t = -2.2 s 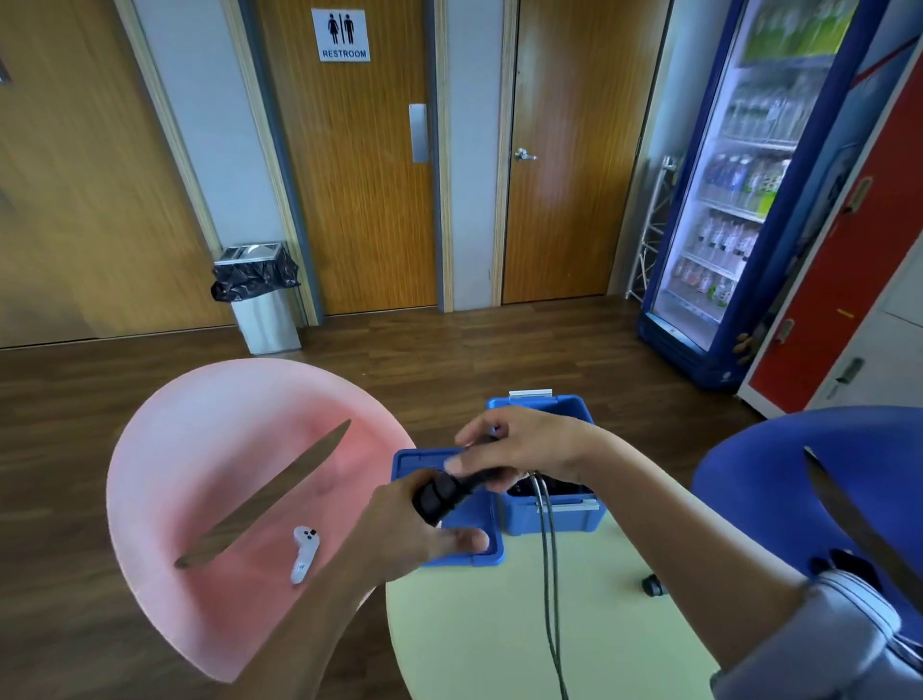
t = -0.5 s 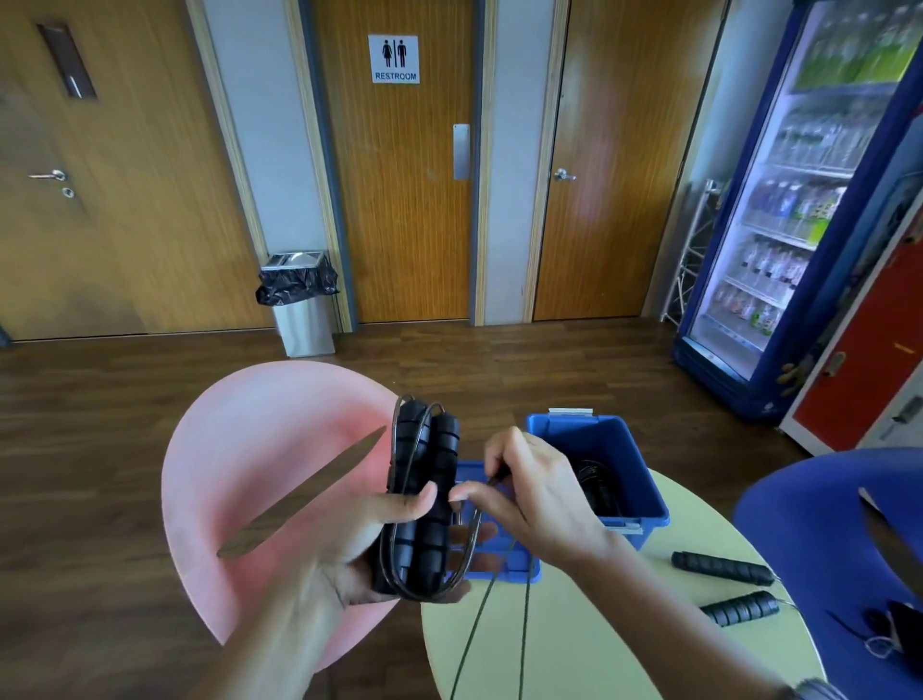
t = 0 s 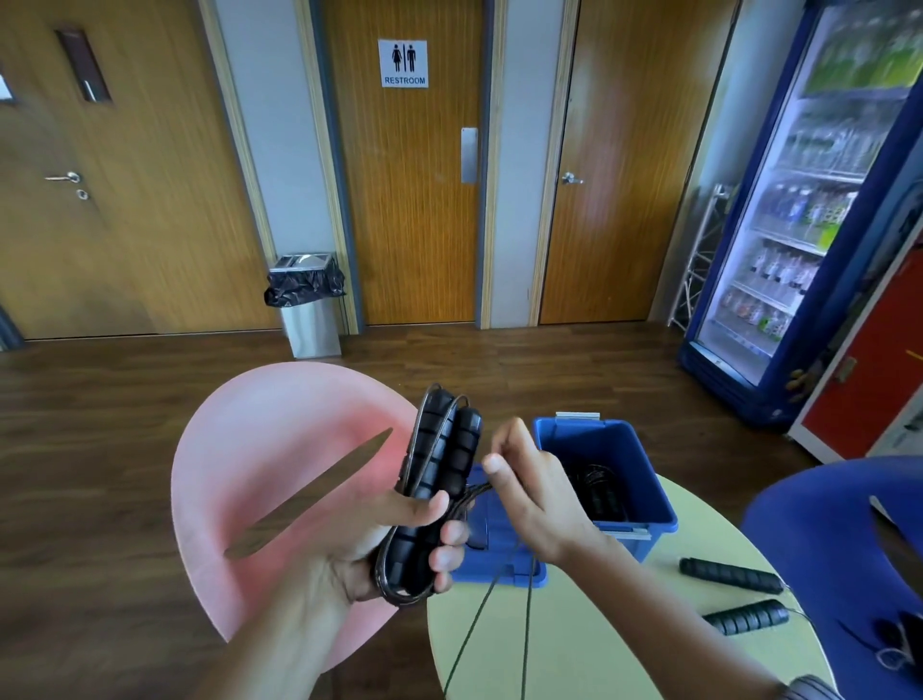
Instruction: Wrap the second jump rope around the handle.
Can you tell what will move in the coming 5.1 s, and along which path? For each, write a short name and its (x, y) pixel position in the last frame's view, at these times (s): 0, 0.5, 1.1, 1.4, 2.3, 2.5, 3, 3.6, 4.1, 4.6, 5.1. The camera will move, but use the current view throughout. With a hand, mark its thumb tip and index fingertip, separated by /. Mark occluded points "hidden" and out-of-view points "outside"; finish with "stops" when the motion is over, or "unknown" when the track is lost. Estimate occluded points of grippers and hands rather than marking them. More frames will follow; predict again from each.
black jump rope: (428, 495) (427, 547) (404, 509) (349, 464) (351, 498) (315, 474) (360, 507) (409, 469) (339, 430) (435, 509) (379, 451)
right hand: (480, 456)/(496, 469) (464, 440)/(526, 475) (450, 454)/(461, 516) (438, 545)/(448, 632) (361, 459)/(379, 488) (365, 448)/(374, 509) (396, 492)/(440, 528) (438, 426)/(446, 466) (455, 499)/(468, 553) (405, 482)/(423, 471) (430, 429)/(441, 481)

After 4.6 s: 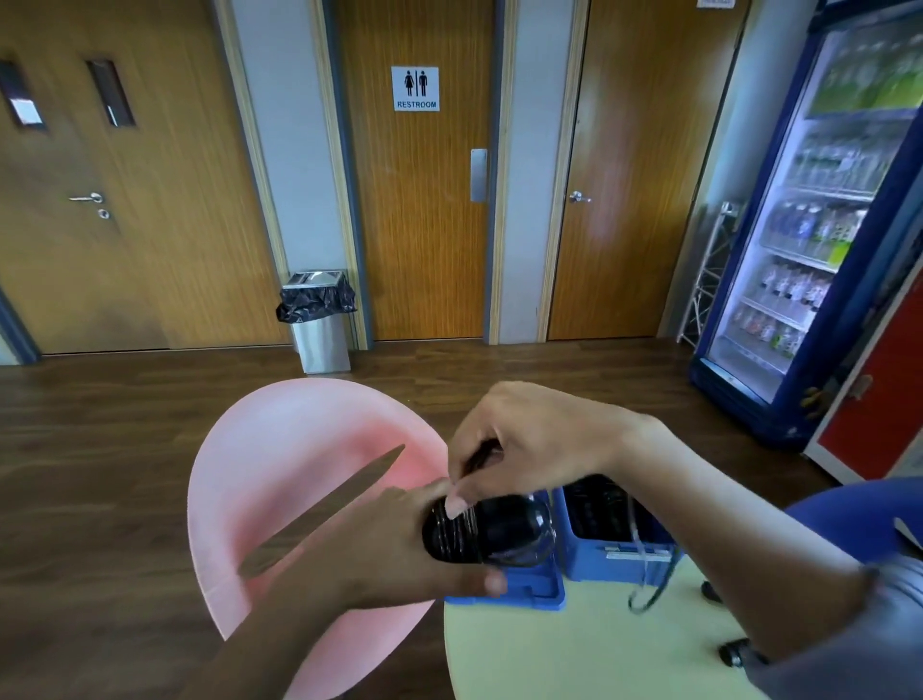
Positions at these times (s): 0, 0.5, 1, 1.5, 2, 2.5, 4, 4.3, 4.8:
black jump rope: (469, 530) (411, 471) (403, 468) (517, 535) (484, 481) (449, 470) (519, 508) (510, 505) (505, 483)
left hand: (508, 584)/(489, 502) (429, 462)/(439, 451) (438, 448)/(431, 477) (548, 569)/(546, 547) (522, 514)/(521, 451) (481, 446)/(471, 478) (571, 540)/(496, 505) (564, 540)/(488, 503) (563, 511)/(493, 483)
right hand: (441, 503)/(457, 492) (459, 448)/(470, 502) (513, 560)/(530, 587) (444, 519)/(471, 505) (461, 421)/(492, 453) (515, 544)/(533, 541) (538, 471)/(578, 455) (528, 468)/(552, 437) (514, 446)/(533, 428)

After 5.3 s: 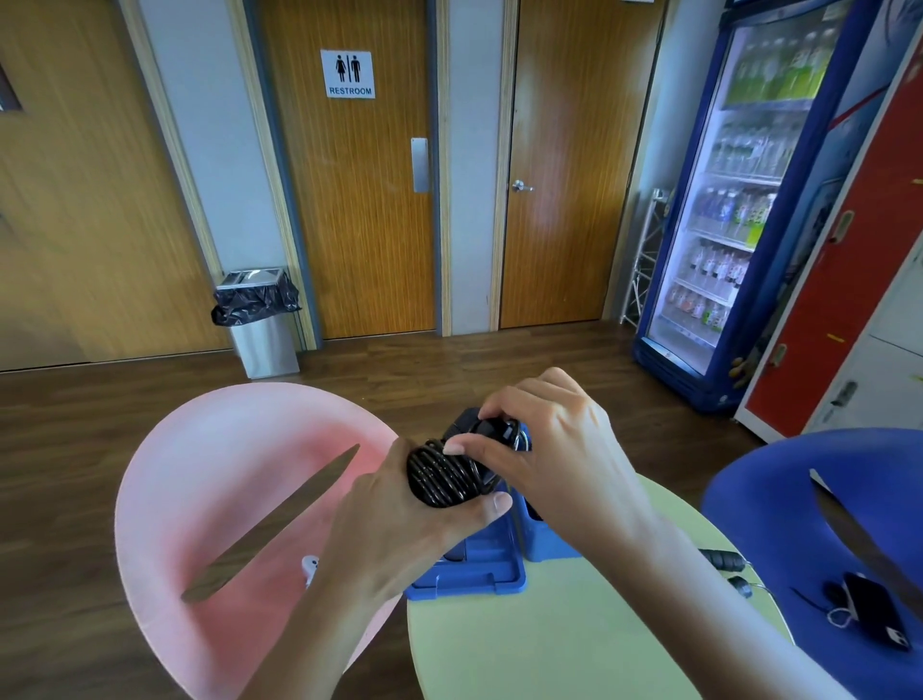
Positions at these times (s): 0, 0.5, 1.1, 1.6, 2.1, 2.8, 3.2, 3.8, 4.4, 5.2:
black jump rope: (450, 471) (454, 465) (457, 448) (448, 441) (449, 451) (452, 460) (456, 449) (447, 433) (451, 436) (444, 451)
left hand: (505, 494)/(441, 475) (511, 497)/(448, 473) (512, 477)/(471, 455) (512, 463)/(456, 453) (514, 478)/(453, 461) (518, 488)/(456, 469) (513, 479)/(453, 458) (509, 458)/(453, 436) (520, 470)/(447, 429) (510, 485)/(427, 453)
right hand: (443, 437)/(486, 433) (469, 440)/(481, 414) (469, 454)/(480, 407) (454, 449)/(480, 404) (453, 451)/(487, 415) (454, 404)/(473, 438) (464, 400)/(469, 410) (499, 440)/(492, 398) (468, 397)/(470, 403) (458, 420)/(453, 426)

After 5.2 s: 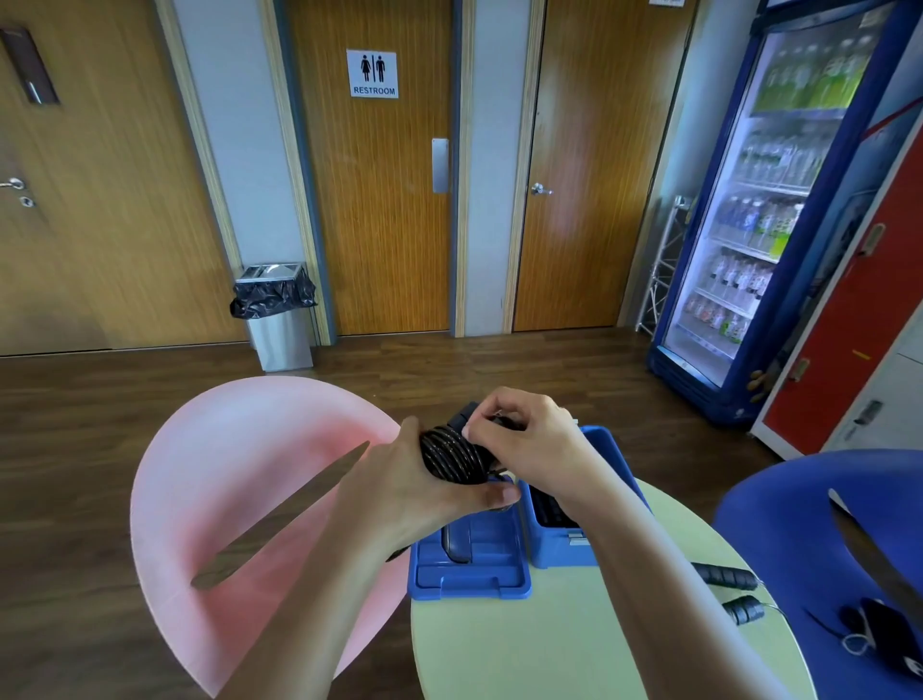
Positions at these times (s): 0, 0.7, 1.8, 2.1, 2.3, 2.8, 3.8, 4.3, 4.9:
black jump rope: (456, 453) (500, 439) (696, 447) (719, 432) (724, 435) (684, 427) (609, 443) (555, 488) (550, 493)
left hand: (521, 491)/(439, 455) (560, 492)/(478, 431) (639, 399)/(641, 423) (677, 402)/(666, 415) (679, 391)/(676, 416) (629, 398)/(631, 421) (573, 452)/(579, 455) (532, 503)/(522, 481) (533, 501)/(526, 479)
right hand: (472, 423)/(466, 429) (529, 358)/(541, 394) (731, 412)/(728, 448) (734, 397)/(727, 417) (740, 391)/(728, 417) (702, 390)/(691, 407) (598, 464)/(593, 457) (548, 505)/(562, 497) (544, 509)/(572, 505)

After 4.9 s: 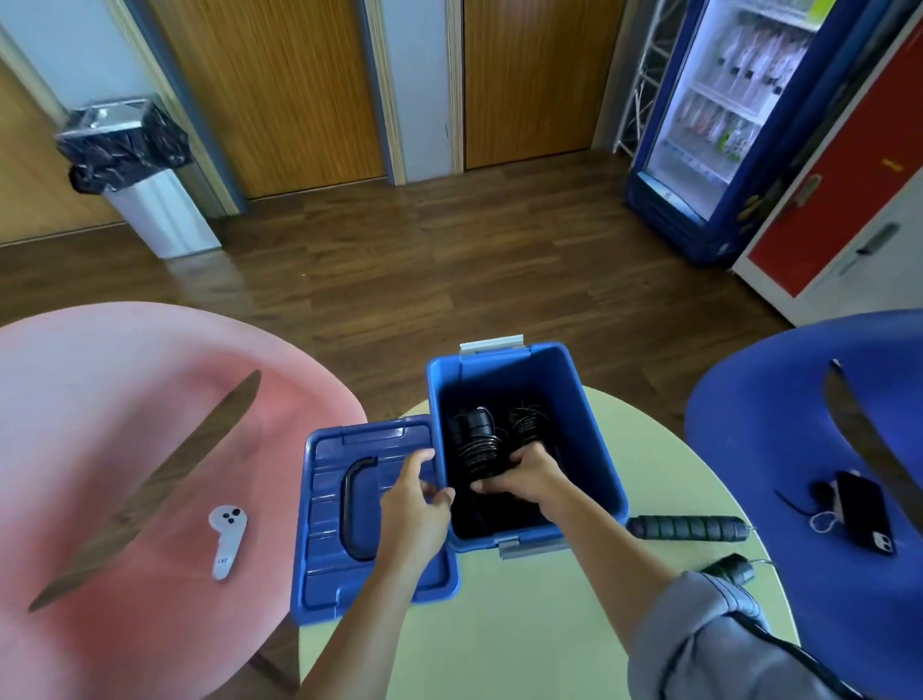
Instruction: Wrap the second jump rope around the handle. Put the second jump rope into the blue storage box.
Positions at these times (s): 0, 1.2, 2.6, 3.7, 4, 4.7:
black jump rope with green-striped handles: (699, 541) (686, 559) outside outside outside outside
left hand: (449, 487)/(439, 450) (684, 619)/(650, 563) outside outside outside unknown
right hand: (469, 484)/(513, 455) (691, 542)/(683, 502) outside outside (586, 663)/outside outside

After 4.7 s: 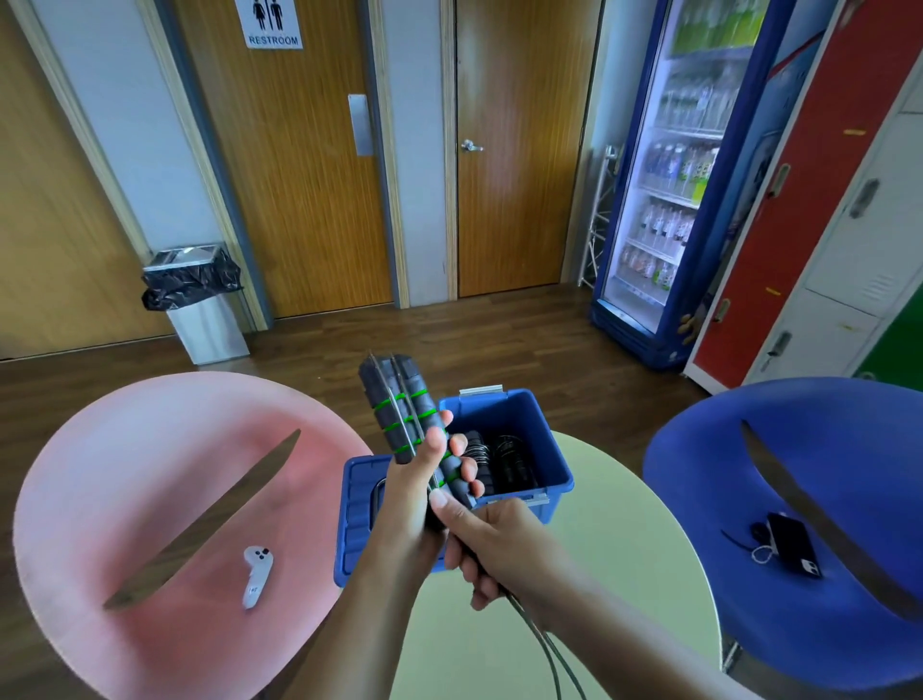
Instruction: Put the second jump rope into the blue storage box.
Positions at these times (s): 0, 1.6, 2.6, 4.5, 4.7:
black jump rope with green-striped handles: (414, 433) (365, 513) (332, 492) (243, 493) (282, 545)
left hand: (446, 428)/(458, 416) (387, 556)/(423, 558) (358, 571)/(392, 516) (297, 467)/(274, 524) (337, 621)/(345, 542)
right hand: (430, 489)/(448, 563) (491, 453)/(531, 510) (410, 462)/(423, 562) (381, 618)/(429, 637) (323, 532)/(386, 567)

